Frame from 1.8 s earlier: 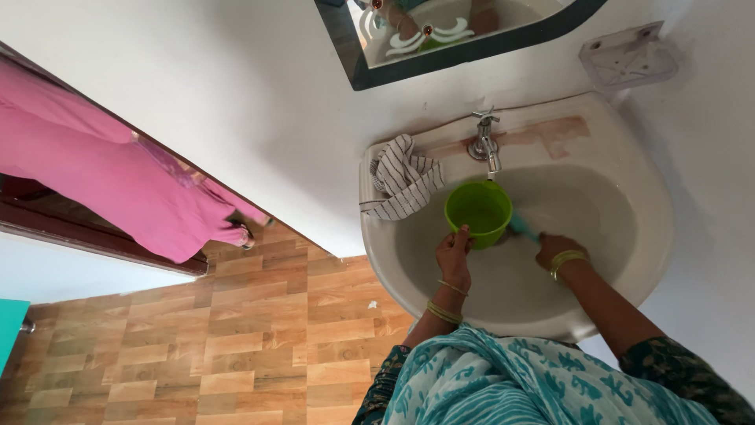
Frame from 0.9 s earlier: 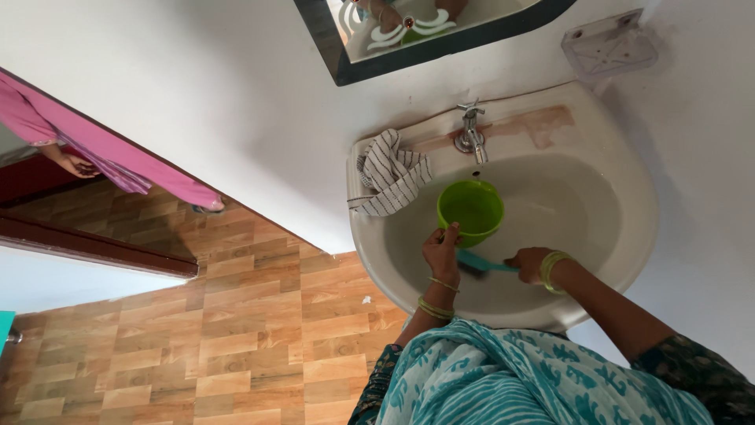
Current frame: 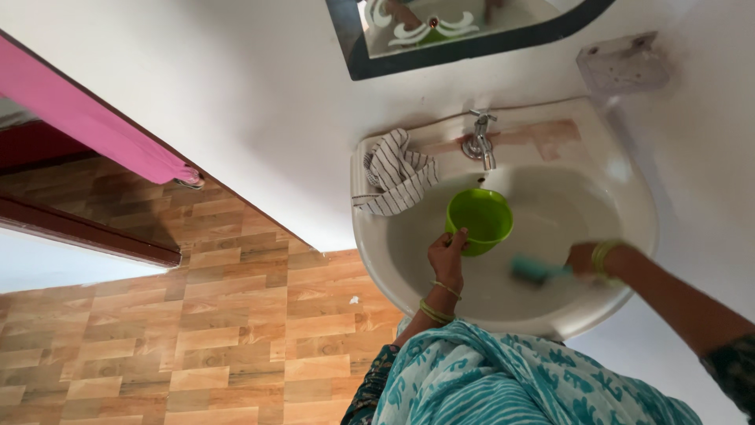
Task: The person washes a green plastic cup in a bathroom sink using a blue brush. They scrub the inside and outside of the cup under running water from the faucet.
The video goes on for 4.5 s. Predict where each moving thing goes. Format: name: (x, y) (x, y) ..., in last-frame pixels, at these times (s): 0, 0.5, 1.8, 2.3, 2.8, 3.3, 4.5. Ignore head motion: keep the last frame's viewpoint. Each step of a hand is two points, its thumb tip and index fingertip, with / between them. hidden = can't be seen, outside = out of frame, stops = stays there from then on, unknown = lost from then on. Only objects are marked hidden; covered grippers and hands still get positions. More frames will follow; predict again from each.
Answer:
teal-blue scrub brush: (557, 273) (565, 236) (520, 244) (502, 255) (532, 226) (540, 238) (533, 236)
right hand: (582, 273)/(573, 271) (574, 256)/(573, 254) (531, 265)/(529, 249) (516, 267)/(505, 246) (537, 257)/(534, 237) (549, 261)/(545, 244) (546, 257)/(543, 242)

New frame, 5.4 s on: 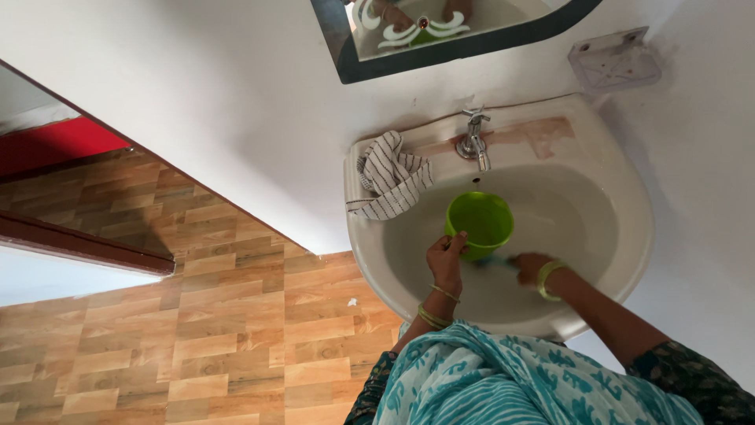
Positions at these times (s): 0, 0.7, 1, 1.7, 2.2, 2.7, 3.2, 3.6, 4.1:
teal-blue scrub brush: (505, 262) (526, 243) (533, 228) (543, 224) (527, 246) (503, 272) (514, 261) (514, 254) (534, 228)
right hand: (527, 277)/(513, 259) (543, 259)/(534, 244) (541, 257)/(533, 243) (553, 250)/(548, 238) (542, 265)/(532, 246) (532, 277)/(515, 262) (534, 273)/(522, 256) (528, 270)/(517, 252) (545, 256)/(540, 240)

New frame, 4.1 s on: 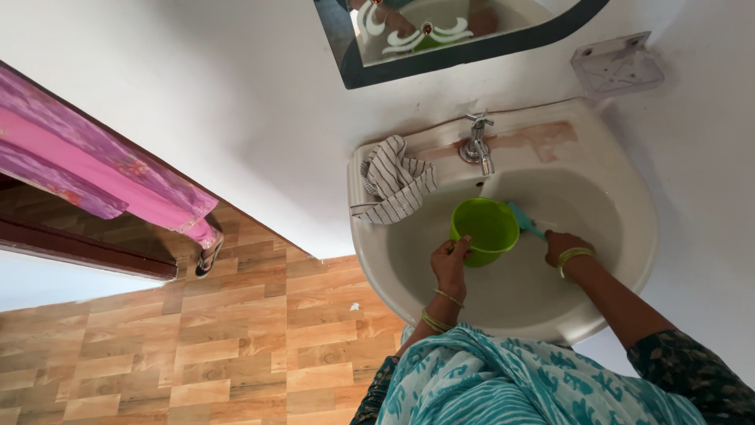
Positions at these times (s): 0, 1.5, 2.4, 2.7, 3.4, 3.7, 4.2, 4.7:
teal-blue scrub brush: (536, 230) (532, 235) (516, 260) (520, 258) (534, 244) (538, 229) (526, 250) (516, 264)
right hand: (547, 258)/(542, 243) (547, 256)/(545, 243) (541, 276)/(527, 261) (544, 273)/(534, 257) (552, 264)/(547, 250) (551, 257)/(548, 239) (541, 268)/(531, 254) (537, 275)/(521, 262)

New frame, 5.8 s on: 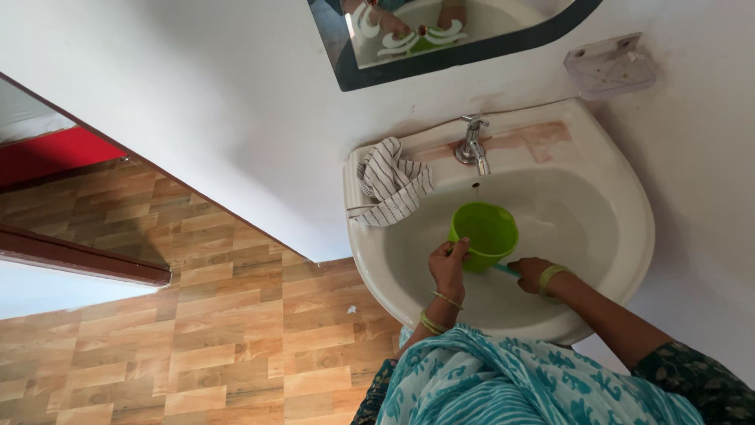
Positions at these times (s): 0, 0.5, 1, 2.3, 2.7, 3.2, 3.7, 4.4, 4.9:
green plastic cup: (484, 234) (484, 236) (486, 235) (491, 236) (476, 236) (439, 230) stops
teal-blue scrub brush: (507, 270) (532, 242) (525, 251) (524, 273) (549, 232) (529, 235) (500, 255) (505, 247) (464, 280)
left hand: (465, 239)/(467, 249) (465, 241)/(467, 253) (467, 242)/(468, 252) (499, 242)/(486, 246) (450, 236)/(451, 246) (417, 238)/(418, 246) stops
right hand: (524, 281)/(508, 265) (549, 260)/(539, 246) (540, 267)/(528, 249) (547, 288)/(539, 280) (562, 260)/(561, 257) (544, 255)/(543, 244) (518, 266)/(513, 249) (522, 263)/(517, 244) (494, 287)/(481, 268)

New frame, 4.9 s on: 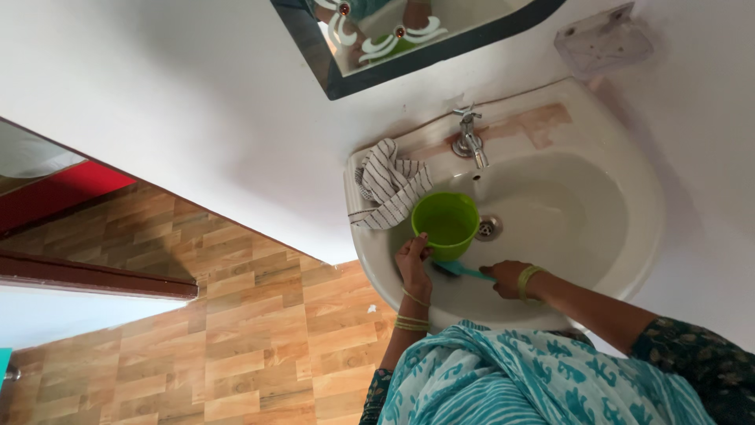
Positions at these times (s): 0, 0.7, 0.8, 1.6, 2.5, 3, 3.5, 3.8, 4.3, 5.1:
teal-blue scrub brush: (472, 273) (518, 229) (503, 245) (487, 252) (496, 236) (493, 254) (505, 240) (487, 264) (500, 249) (492, 263)
right hand: (502, 278)/(488, 259) (538, 247)/(532, 226) (529, 264)/(517, 244) (504, 269)/(489, 250) (509, 256)/(504, 230) (519, 263)/(505, 248) (522, 256)/(509, 239) (518, 270)/(502, 254) (523, 264)/(507, 248) (518, 272)/(500, 259)

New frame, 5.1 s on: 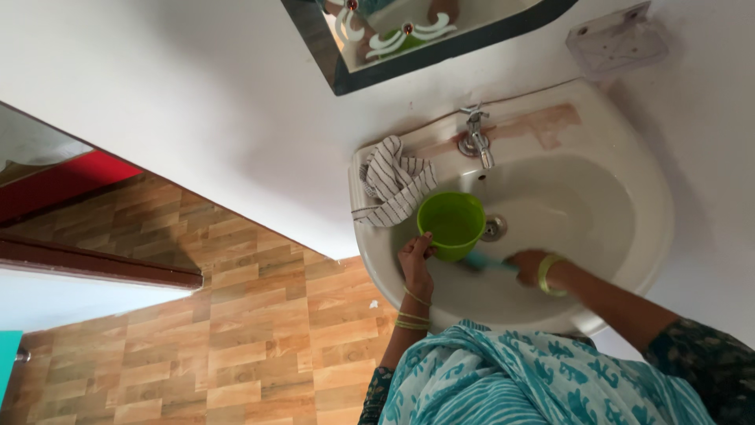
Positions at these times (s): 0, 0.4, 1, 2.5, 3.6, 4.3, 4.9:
green plastic cup: (451, 224) (450, 224) (448, 224) (447, 224) (488, 237) (476, 230) (479, 235)
teal-blue scrub brush: (495, 264) (498, 262) (517, 235) (509, 248) (520, 263) (516, 234) (515, 251)
left hand: (427, 235)/(426, 250) (427, 235)/(426, 248) (425, 234)/(426, 247) (424, 234)/(425, 247) (460, 244)/(457, 259) (451, 243)/(449, 261) (453, 245)/(453, 262)
right hand: (522, 274)/(503, 260) (520, 273)/(505, 259) (536, 256)/(529, 238) (531, 263)/(519, 249) (524, 268)/(518, 255) (521, 252)/(514, 228) (534, 259)/(510, 239)

